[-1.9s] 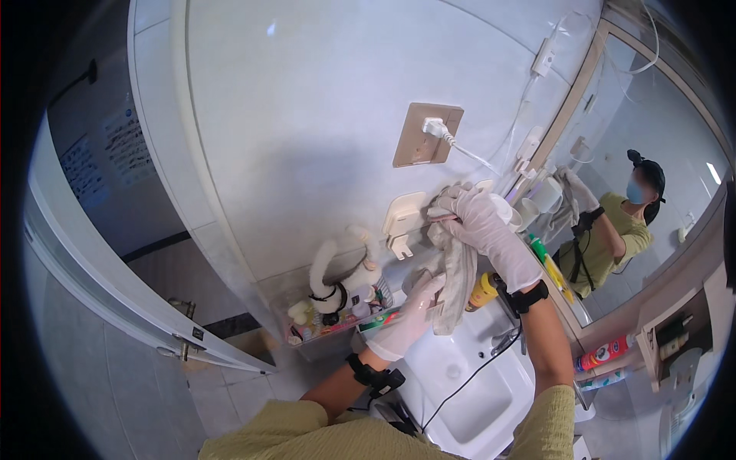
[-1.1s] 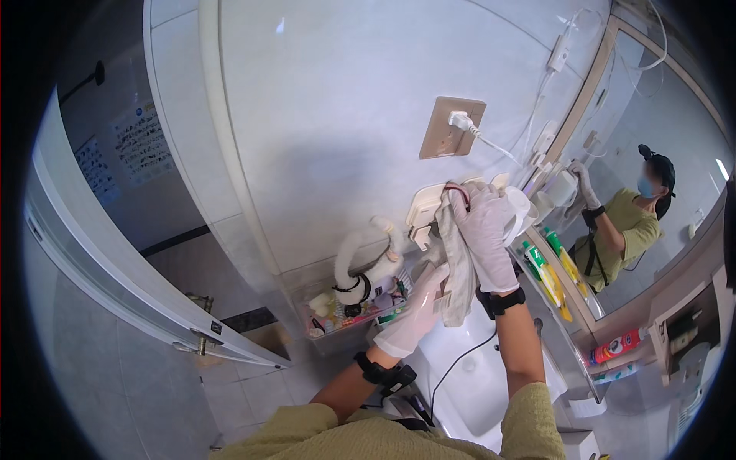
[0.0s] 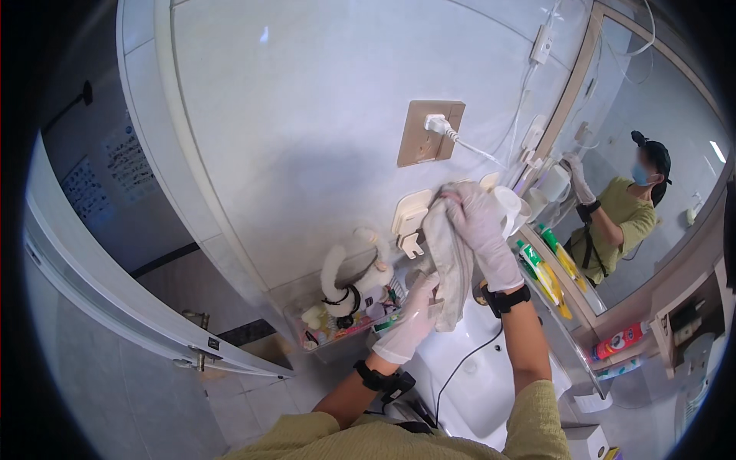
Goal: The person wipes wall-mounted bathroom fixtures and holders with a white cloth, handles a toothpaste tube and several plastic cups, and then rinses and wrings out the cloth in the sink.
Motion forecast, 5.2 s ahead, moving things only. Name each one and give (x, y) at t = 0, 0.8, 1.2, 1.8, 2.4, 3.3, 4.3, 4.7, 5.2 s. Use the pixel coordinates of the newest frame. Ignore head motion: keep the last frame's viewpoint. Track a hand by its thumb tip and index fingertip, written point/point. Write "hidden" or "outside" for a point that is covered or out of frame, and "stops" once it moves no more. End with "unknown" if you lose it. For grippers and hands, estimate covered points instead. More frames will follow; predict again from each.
white cleaning cloth: (449, 255) (500, 273) (541, 335) (574, 382) (551, 372) (552, 380) (540, 379) (538, 375) (539, 382)
red and green Colgate toothpaste tube: (386, 323) (386, 323) (386, 323) (399, 316) (460, 212) (450, 197) (463, 209) (456, 191) (451, 202)
left hand: (437, 272)/(442, 265) (454, 294)/(465, 285) (428, 331)/(423, 324) (391, 315)/(393, 305) (436, 236)/(443, 196) (436, 195)/(437, 188) (453, 196)/(463, 184) (473, 263)/(483, 249) (428, 203)/(435, 192)
right hand: (445, 203)/(447, 194) (549, 247)/(540, 230) (592, 343)/(623, 309) (603, 382)/(620, 348) (570, 375)/(581, 363) (571, 382)/(576, 371) (572, 376)/(566, 362) (563, 378)/(563, 360) (562, 377)/(558, 364)

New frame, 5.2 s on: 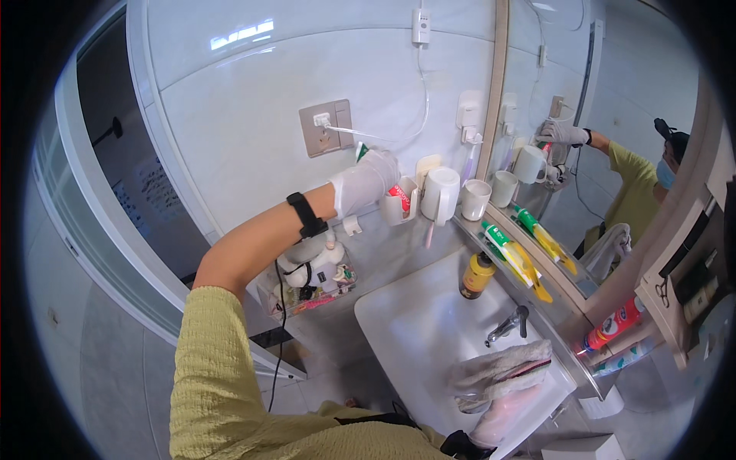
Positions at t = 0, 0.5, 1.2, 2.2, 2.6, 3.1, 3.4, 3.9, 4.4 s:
white cleaning cloth: (499, 370) (496, 368) (495, 372) hidden hidden hidden hidden (480, 369) (483, 368)
red and green Colgate toothpaste tube: (389, 184) (407, 196) (443, 151) (408, 170) (401, 172) (393, 170) stops
left hand: (374, 189)/(380, 179) (374, 215)/(384, 192) (432, 170)/(426, 140) (415, 177)/(406, 149) (408, 172)/(403, 146) (395, 158)/(385, 148) (373, 167)/(365, 174) (450, 220)/(434, 205) (453, 208)/(443, 209)

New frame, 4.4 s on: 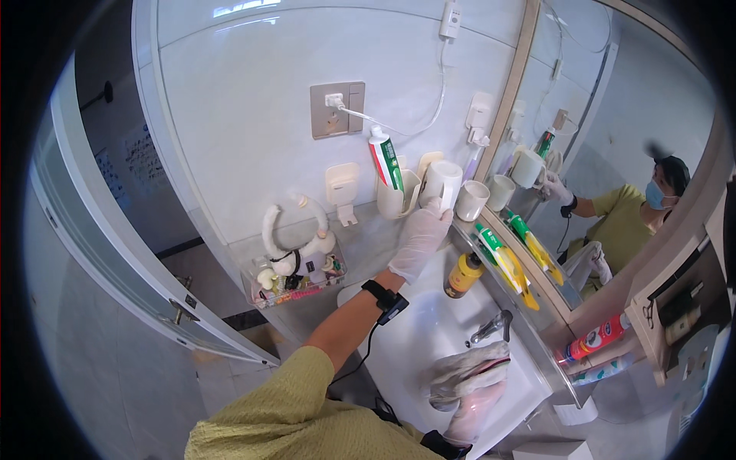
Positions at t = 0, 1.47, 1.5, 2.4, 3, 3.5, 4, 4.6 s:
white cleaning cloth: (468, 370) (476, 281) (473, 278) (428, 237) (425, 231) (420, 232) (423, 233) (418, 241)
white plastic cup with handle: (442, 184) (364, 301) (361, 303) (357, 297) (373, 296) (357, 292) stops
left hand: (447, 207)/(436, 206) (352, 330)/(344, 329) (350, 332)/(341, 331) (346, 331)/(339, 329) (359, 328)/(353, 327) (349, 325)/(343, 323) stops
right hand: (502, 356)/(500, 349) (504, 253)/(507, 238) (501, 245)/(503, 232) (434, 176)/(443, 165) (435, 167)/(438, 164) (423, 172)/(428, 168) (430, 171)/(438, 171) (421, 170)/(425, 168)

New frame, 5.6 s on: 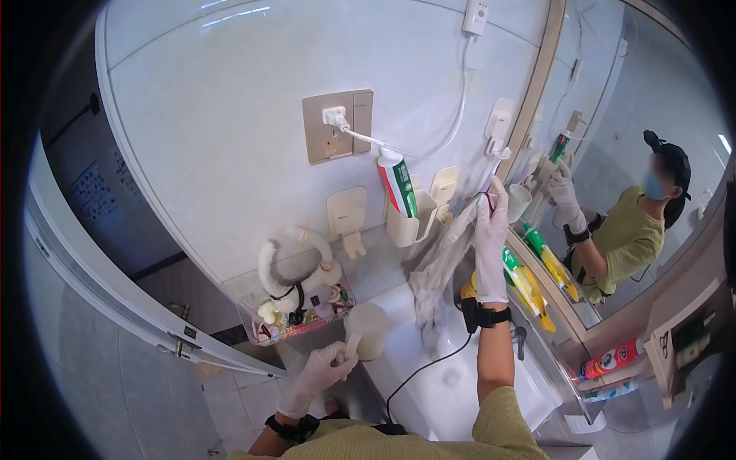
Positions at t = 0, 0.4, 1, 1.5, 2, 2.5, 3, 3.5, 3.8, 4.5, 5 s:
white cleaning cloth: (445, 264) (458, 263) (444, 255) (441, 261) (439, 263) (441, 258) (440, 253) (438, 253) (445, 257) (451, 265) (439, 293)
white plastic cup with handle: (365, 330) (367, 330) (370, 331) (370, 328) (368, 329) (362, 333) (366, 331) (381, 335) (390, 346) (379, 322) (403, 296)
left hand: (358, 357)/(348, 360) (359, 357)/(352, 358) (362, 358)/(354, 359) (362, 356)/(354, 357) (359, 357)/(353, 356) (353, 360)/(346, 361) (356, 358)/(350, 358) (360, 364)/(356, 361) (364, 366)/(361, 361) (387, 355)/(387, 351) (411, 312)/(413, 307)
right hand: (483, 195)/(480, 193) (495, 209)/(481, 208) (457, 178)/(456, 177) (448, 183)/(450, 178) (442, 190)/(439, 181) (458, 167)/(460, 162) (450, 170)/(454, 163) (464, 169)/(470, 164) (451, 172)/(451, 163) (487, 191)/(486, 188) (447, 236)/(455, 236)

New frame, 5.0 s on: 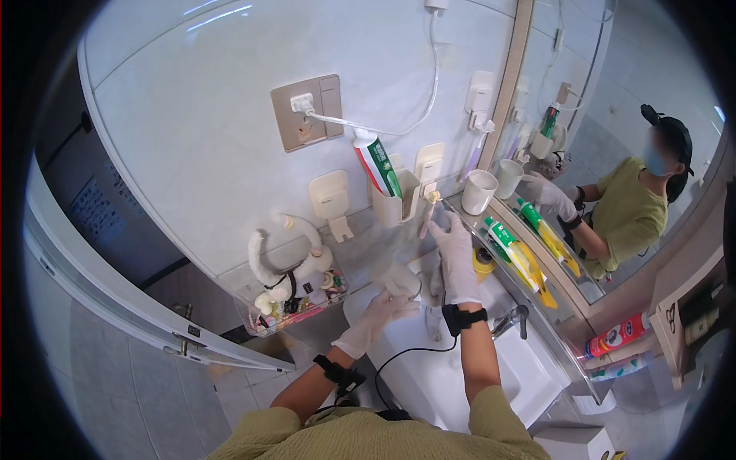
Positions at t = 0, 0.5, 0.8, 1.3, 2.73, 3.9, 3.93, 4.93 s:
white cleaning cloth: (432, 274) (435, 281) (437, 295) (427, 246) (448, 266) (434, 228) (434, 227) (426, 239)
white plastic cup with handle: (397, 279) (379, 263) (393, 263) (379, 290) (363, 318) (352, 318) stops
pink toothbrush: (428, 216) (437, 233) (420, 262) (401, 289) (391, 320) (375, 318) (376, 317) (381, 320)
left hand: (405, 295)/(408, 290) (412, 287)/(407, 281) (425, 298)/(417, 289) (400, 324)/(394, 313) (393, 351)/(388, 340) (376, 351)/(371, 340) stops
right hand: (436, 216)/(445, 216) (437, 223)/(437, 230) (423, 256)/(423, 259) (442, 187)/(453, 178) (492, 258)/(478, 250) (429, 206)/(428, 199) (429, 203)/(429, 197) (447, 199)/(445, 192)

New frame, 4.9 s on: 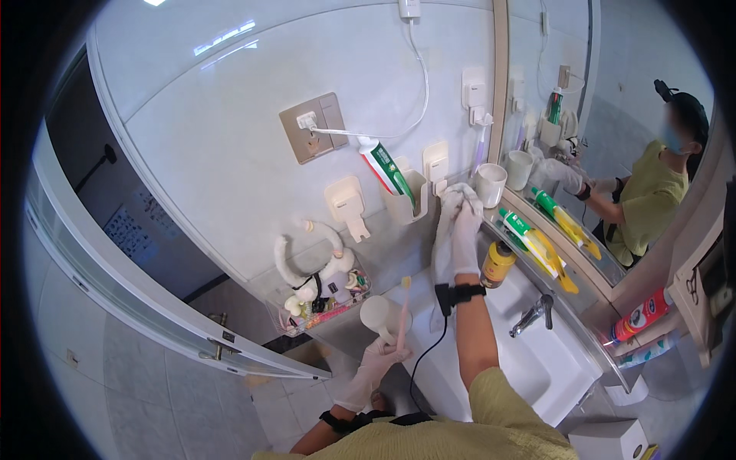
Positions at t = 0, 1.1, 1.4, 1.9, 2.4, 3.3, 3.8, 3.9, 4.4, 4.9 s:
white cleaning cloth: (445, 236) (447, 250) (446, 253) (446, 253) (445, 249) (452, 249) (446, 242) (441, 240) (440, 231) (448, 247)
right hand: (461, 195)/(459, 188) (435, 196)/(437, 190) (436, 195)/(443, 192) (433, 195)/(435, 187) (459, 207)/(458, 195) (443, 195)/(450, 193) (467, 211)/(467, 213) (461, 208)/(461, 206) (437, 220)/(439, 221) (454, 210)/(464, 194)

